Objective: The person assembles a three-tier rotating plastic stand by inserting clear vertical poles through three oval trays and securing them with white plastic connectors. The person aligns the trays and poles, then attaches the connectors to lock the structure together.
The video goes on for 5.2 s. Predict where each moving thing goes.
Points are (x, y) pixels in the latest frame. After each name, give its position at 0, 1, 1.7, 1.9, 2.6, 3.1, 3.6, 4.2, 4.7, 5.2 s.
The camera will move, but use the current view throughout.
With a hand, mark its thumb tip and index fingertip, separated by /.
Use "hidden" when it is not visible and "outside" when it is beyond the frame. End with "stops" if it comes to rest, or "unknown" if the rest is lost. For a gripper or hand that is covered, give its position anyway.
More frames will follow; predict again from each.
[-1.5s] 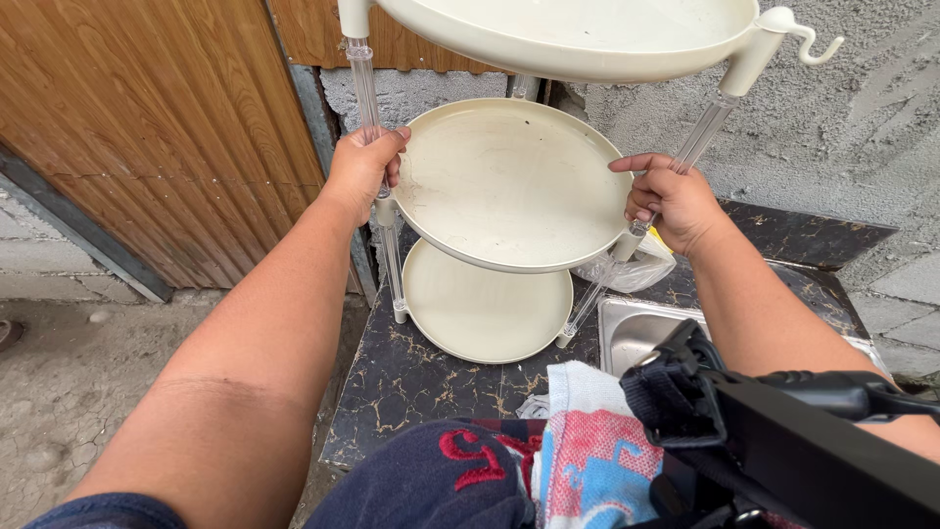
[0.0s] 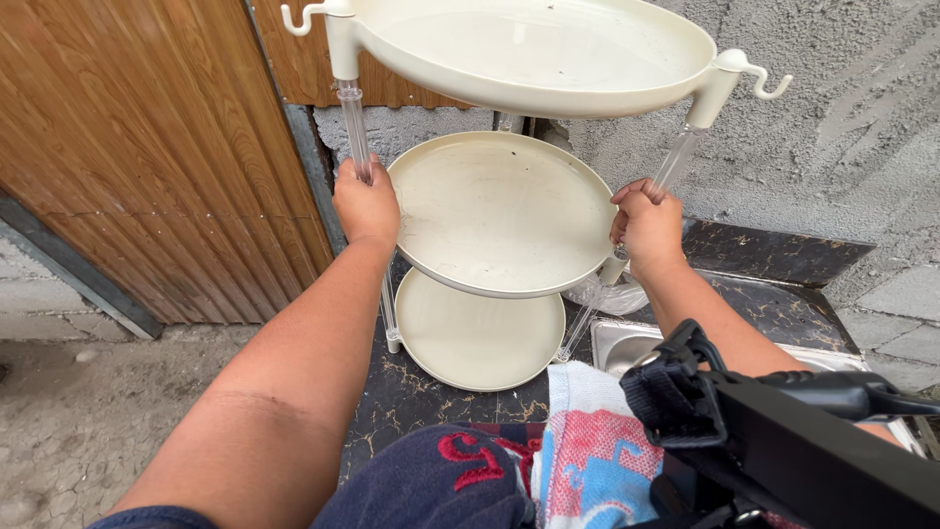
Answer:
left hand: (376, 159)/(374, 176) (463, 265)/(394, 265) (420, 229)/(390, 224) (433, 241)/(380, 242) (406, 240)/(397, 202) (415, 212)/(399, 191) (415, 205)/(404, 189) (406, 198)/(409, 197) (431, 208)/(401, 193) (414, 171)/(414, 172)
right hand: (625, 199)/(617, 201) (622, 200)/(613, 200) (570, 240)/(571, 228) (541, 263)/(548, 229) (650, 249)/(644, 236) (624, 245)/(599, 227) (618, 273)/(593, 261) (654, 232)/(649, 231) (634, 176)/(647, 171) (647, 160)/(643, 187)

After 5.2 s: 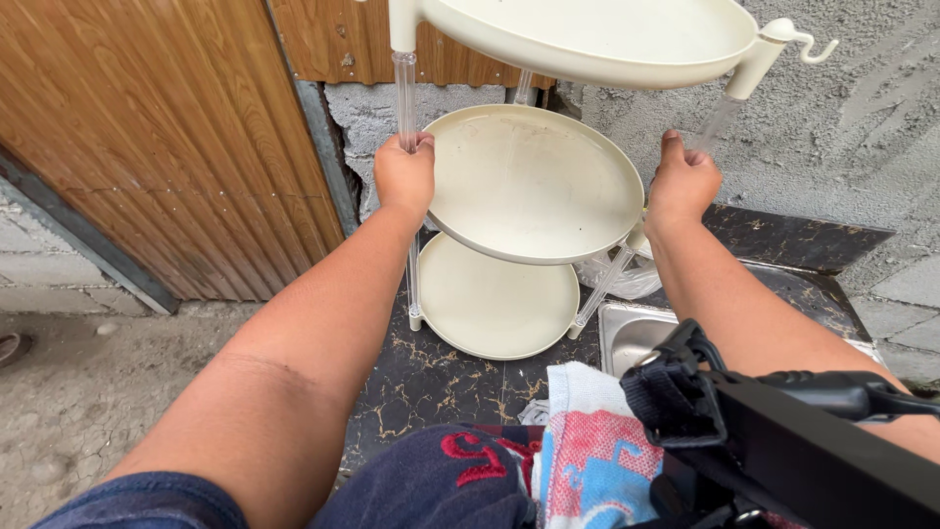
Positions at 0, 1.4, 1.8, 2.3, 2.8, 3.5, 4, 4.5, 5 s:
left hand: (428, 141)/(427, 142) (419, 154)/(427, 143) stops
right hand: (673, 133)/(667, 161) (678, 163)/(663, 171) (675, 171)/(662, 176) (665, 186)/(657, 185) (673, 176)/(684, 175) (671, 167)/(663, 172) (675, 178)/(665, 177) (673, 174)/(670, 170) (676, 173)/(664, 177)

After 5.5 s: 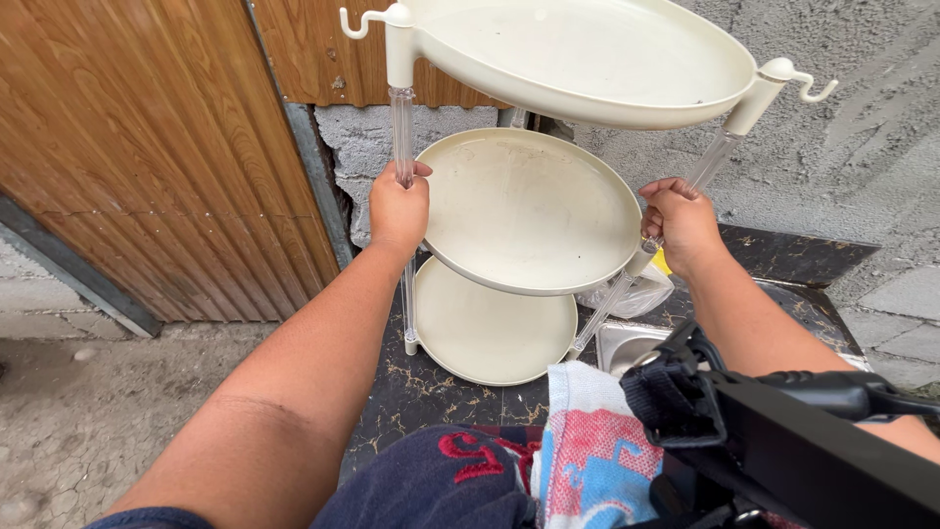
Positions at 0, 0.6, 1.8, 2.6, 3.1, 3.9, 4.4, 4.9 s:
left hand: (415, 182)/(424, 175) (414, 179)/(423, 170) (405, 177)/(414, 170) (407, 178)/(418, 170) (418, 179)/(427, 170) (435, 181)/(444, 174) stops
right hand: (650, 195)/(646, 192) (662, 190)/(650, 195) (646, 185)/(648, 184) (655, 170)/(655, 191) (668, 181)/(661, 205) (700, 156)/(709, 158) (696, 143)/(701, 164) (689, 173)/(687, 194)

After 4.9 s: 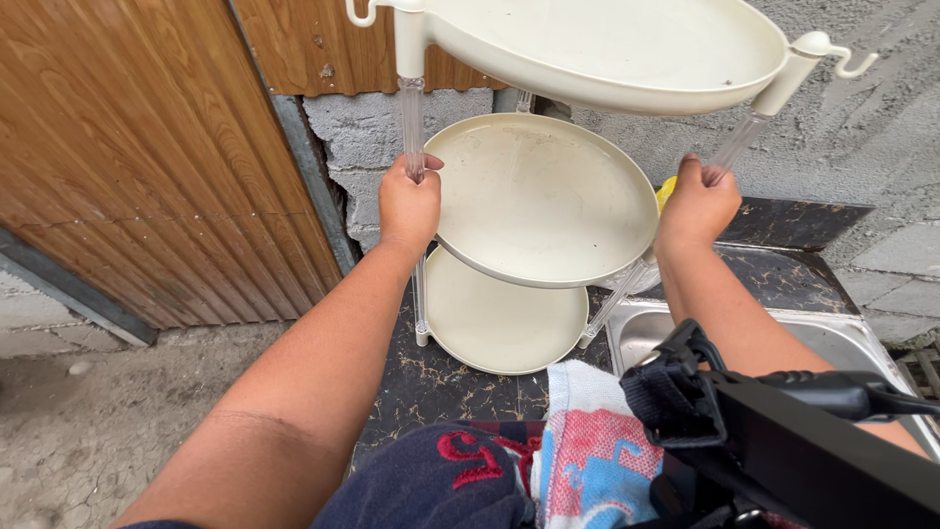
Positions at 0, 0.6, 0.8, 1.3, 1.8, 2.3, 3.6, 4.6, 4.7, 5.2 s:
three-tier cream plastic tray stand: (539, 198) (538, 201) (538, 201) (537, 200) (536, 201) (539, 201) (536, 211) stops
left hand: (428, 177)/(436, 169) (430, 179)/(438, 171) (429, 178)/(436, 170) (426, 178)/(434, 170) (429, 179)/(437, 171) (430, 182)/(430, 171) (439, 245)/(434, 245) (424, 251)/(419, 262) (425, 253)/(427, 261) (429, 268)/(415, 270)
right hand: (690, 154)/(688, 175) (672, 177)/(675, 189) (667, 187)/(676, 194) (693, 141)/(685, 163) (681, 151)/(680, 170) (670, 171)/(663, 190) (617, 271)/(618, 281) (608, 285)/(607, 292) (608, 285)/(605, 293) (607, 297)/(601, 298)

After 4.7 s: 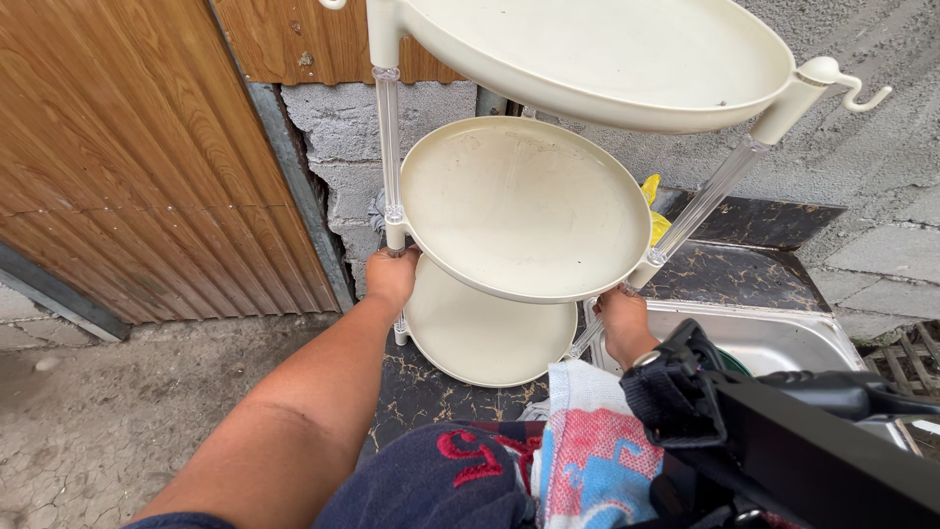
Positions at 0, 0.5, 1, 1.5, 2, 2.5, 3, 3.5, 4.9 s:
three-tier cream plastic tray stand: (524, 209) (525, 211) (532, 212) (506, 197) (525, 175) (529, 160) (538, 158) (541, 157) (569, 165)
left hand: (417, 248)/(418, 256) (420, 263)/(406, 265) (486, 271)/(483, 245) (425, 229)/(413, 206) (418, 155)/(427, 161) (540, 190)/(540, 208) (566, 229)/(567, 237) (584, 201)/(568, 211) (617, 243)/(611, 272)
right hand: (599, 279)/(596, 287) (599, 291)/(592, 292) (602, 291)/(596, 293) (548, 302)/(552, 317) (535, 249)/(541, 281) (514, 231)/(520, 246) (506, 302)/(521, 314) (518, 294)/(516, 288) (556, 312)/(553, 329)

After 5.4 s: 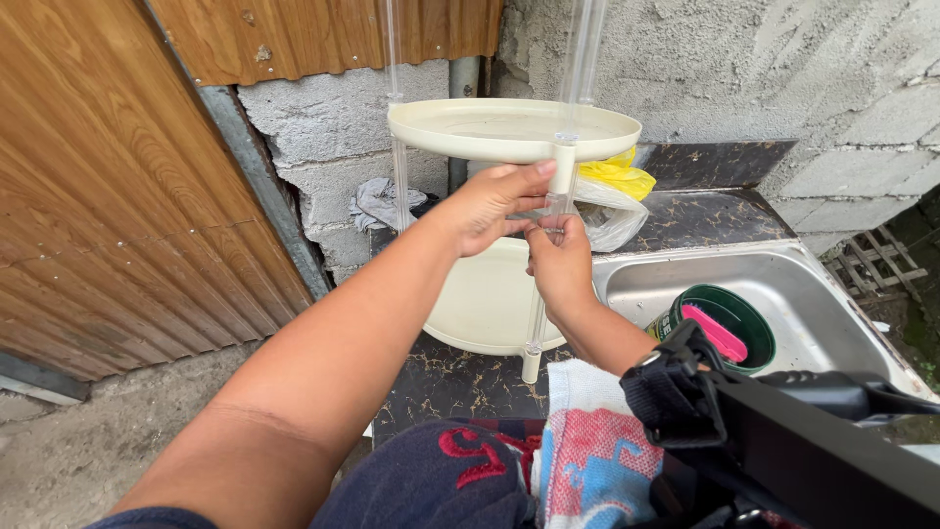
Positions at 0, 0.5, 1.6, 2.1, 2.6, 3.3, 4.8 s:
three-tier cream plastic tray stand: (514, 132) (517, 130) (489, 131) (504, 128) (503, 135) (500, 131) (524, 149)
left hand: (543, 166)/(546, 171) (399, 196)/(395, 201) (376, 193)/(363, 218) (357, 156)/(379, 171) (352, 153)/(375, 160) (368, 143)/(381, 167) (459, 173)/(476, 208)
right hand: (527, 227)/(539, 227) (548, 202)/(553, 228) (608, 186)/(625, 206) (611, 184)/(623, 204) (643, 139)/(613, 158) (638, 126)/(617, 157) (656, 132)/(632, 144)

